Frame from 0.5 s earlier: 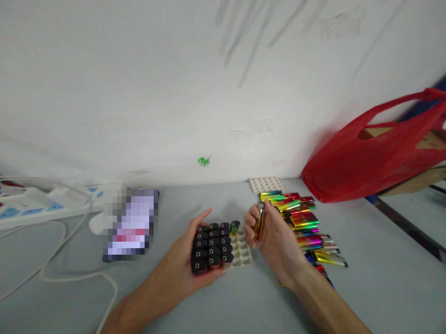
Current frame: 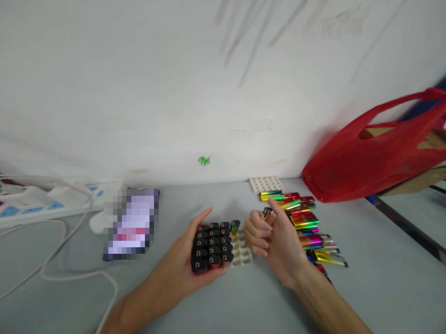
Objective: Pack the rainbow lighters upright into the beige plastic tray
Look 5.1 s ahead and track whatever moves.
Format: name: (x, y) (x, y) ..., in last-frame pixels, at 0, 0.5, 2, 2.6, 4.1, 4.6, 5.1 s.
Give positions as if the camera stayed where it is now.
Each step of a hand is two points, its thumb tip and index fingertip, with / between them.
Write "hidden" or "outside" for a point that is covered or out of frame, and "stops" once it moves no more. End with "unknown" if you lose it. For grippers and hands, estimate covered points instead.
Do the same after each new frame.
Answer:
silver and gold lighter: (266, 217) (267, 219) (265, 220) (253, 217) (237, 242) (238, 236) (236, 232)
right hand: (265, 197)/(271, 231) (261, 208)/(272, 233) (261, 205)/(271, 233) (256, 205)/(250, 216) (235, 253)/(238, 251) (236, 242)/(234, 233) (236, 236)/(232, 226)

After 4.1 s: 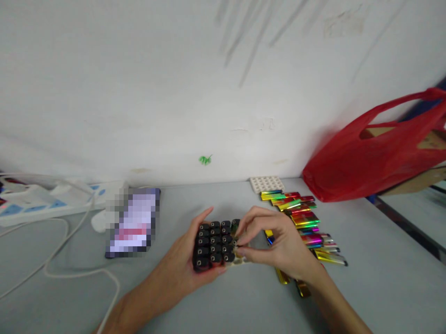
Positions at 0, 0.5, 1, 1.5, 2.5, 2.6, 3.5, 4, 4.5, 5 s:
silver and gold lighter: (238, 240) (239, 235) (236, 231) stops
green and gold lighter: (272, 197) (272, 197) (272, 197) (270, 197) (244, 213) (245, 209) (264, 210) (269, 217) (268, 217) (265, 217)
right hand: (236, 251)/(239, 250) (237, 240)/(234, 232) (237, 234)/(233, 225) (257, 212)/(259, 199) (247, 217)/(244, 214) (247, 214)/(243, 211) (265, 193)/(253, 203) (264, 205)/(275, 230) (265, 201)/(274, 231) (260, 203)/(271, 231)

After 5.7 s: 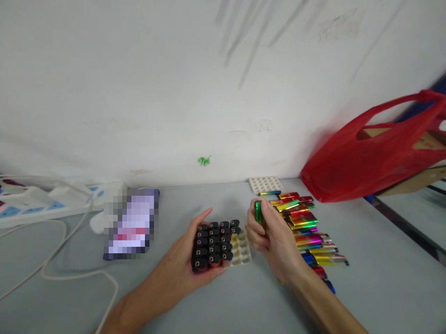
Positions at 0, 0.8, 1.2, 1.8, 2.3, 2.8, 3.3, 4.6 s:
green and gold lighter: (259, 214) (236, 237) stops
blue and gold lighter: (268, 193) (268, 193) (268, 193) (268, 194) (245, 208) (246, 218) (254, 205) (266, 216)
right hand: (260, 198)/(254, 218) (236, 237)/(230, 233) (261, 209)/(265, 198) (255, 212)/(257, 195) (248, 216)/(240, 207) (248, 219)/(246, 217) (252, 206)/(246, 199) (261, 201)/(271, 230)

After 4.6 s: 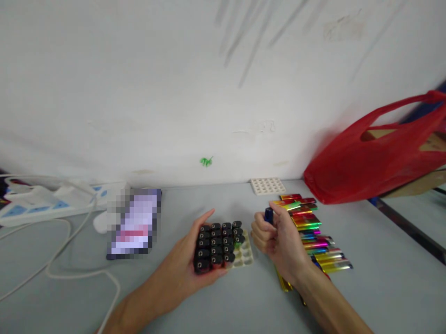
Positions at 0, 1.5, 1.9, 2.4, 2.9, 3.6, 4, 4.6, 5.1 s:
blue and gold lighter: (269, 218) (261, 215) (244, 239) (240, 249) stops
blue and gold lighter: hidden hidden hidden hidden (283, 266) (280, 255) (279, 254) (265, 225) (266, 227)
right hand: (264, 202)/(274, 231) (262, 201)/(252, 213) (241, 240)/(237, 235) (236, 259)/(234, 249) (248, 229)/(243, 220) (279, 255)/(286, 261) (270, 253)/(274, 254) (261, 205)/(269, 237) (262, 210)/(270, 241)

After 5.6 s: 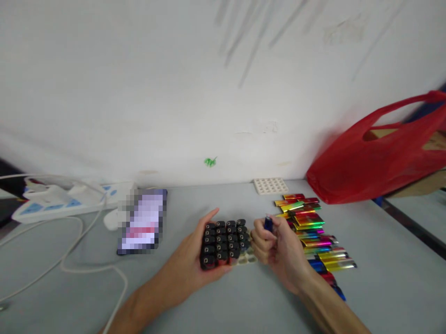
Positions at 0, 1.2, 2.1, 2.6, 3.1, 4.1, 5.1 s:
blue and gold lighter: (268, 227) (245, 255) stops
silver and gold lighter: (277, 218) (277, 218) (277, 218) (261, 224) (263, 225) (266, 228) (278, 224)
right hand: (264, 211)/(271, 240) (242, 264)/(237, 252) (268, 213)/(263, 211) (261, 227)/(256, 219) (252, 232)/(242, 223) (261, 212)/(253, 205) (275, 209)/(285, 239)

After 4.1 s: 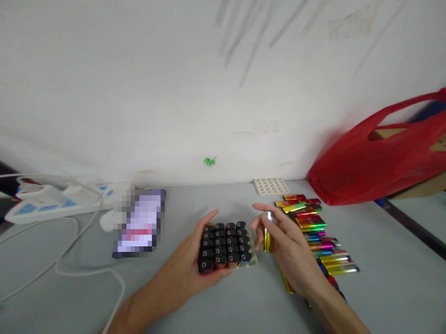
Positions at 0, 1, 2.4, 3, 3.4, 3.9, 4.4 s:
silver and gold lighter: (268, 231) (280, 227) (254, 228) stops
right hand: (263, 214)/(254, 207) (277, 212)/(287, 242) (256, 219)/(252, 226) (252, 226)/(247, 229) (257, 222)/(250, 223) (254, 225)/(248, 228) (254, 227)/(246, 219)

